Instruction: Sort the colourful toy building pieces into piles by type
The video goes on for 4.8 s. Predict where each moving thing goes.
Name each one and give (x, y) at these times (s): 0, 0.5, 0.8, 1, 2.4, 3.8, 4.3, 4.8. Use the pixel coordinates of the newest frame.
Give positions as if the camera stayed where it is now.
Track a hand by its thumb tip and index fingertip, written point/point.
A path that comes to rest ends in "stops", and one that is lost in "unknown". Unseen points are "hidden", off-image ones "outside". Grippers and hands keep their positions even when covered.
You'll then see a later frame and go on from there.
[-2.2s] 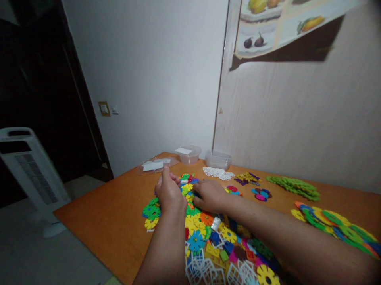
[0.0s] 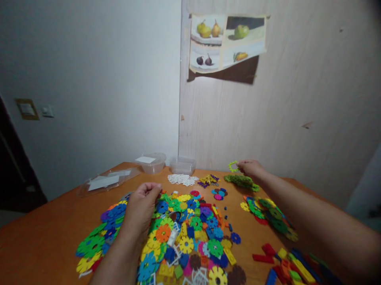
lime green toothed ring: (234, 167) (247, 176) (244, 179) hidden hidden hidden hidden hidden
green flower disc: hidden hidden hidden hidden hidden (172, 196) (241, 209) (247, 216)
left hand: (164, 185)/(160, 188) (161, 185)/(158, 189) (156, 184)/(153, 187) (150, 183)/(148, 186) (133, 185)/(136, 189) (134, 186)/(136, 190) stops
right hand: (234, 164)/(237, 167) (247, 171)/(249, 175) (250, 174)/(254, 176) (250, 170)/(251, 174) (181, 207)/(180, 209) (176, 193)/(178, 199) (240, 204)/(247, 208) (239, 211)/(240, 213)

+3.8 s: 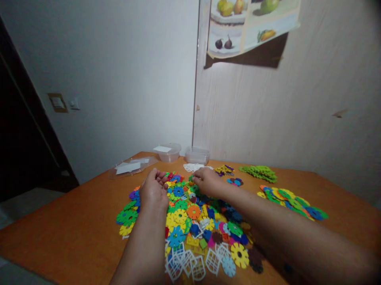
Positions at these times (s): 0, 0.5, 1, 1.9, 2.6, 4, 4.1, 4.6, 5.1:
green flower disc: (192, 180) (259, 197) (266, 203) stops
small dark blue brick: (249, 212) (249, 212) (249, 212) (266, 223) hidden hidden hidden hidden hidden
tiny blue piece: (244, 203) (244, 203) (244, 203) (244, 203) (244, 203) (247, 204) (256, 213) hidden hidden
right hand: (194, 179)/(196, 184) (257, 192)/(263, 197) (256, 198)/(257, 201) (279, 236)/(274, 236) (266, 218)/(261, 218) (256, 211)/(252, 212) (269, 223)/(264, 224) (275, 218)/(267, 218) (252, 205)/(248, 205)

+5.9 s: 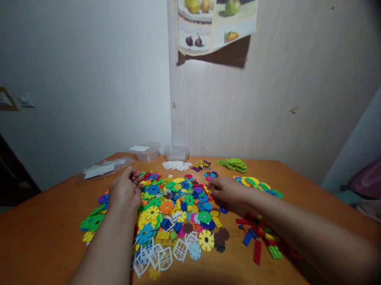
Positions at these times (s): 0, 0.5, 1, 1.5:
right hand: (215, 195)/(211, 193) (221, 196)/(219, 193) (258, 241)/(252, 242) (222, 227)/(225, 224)

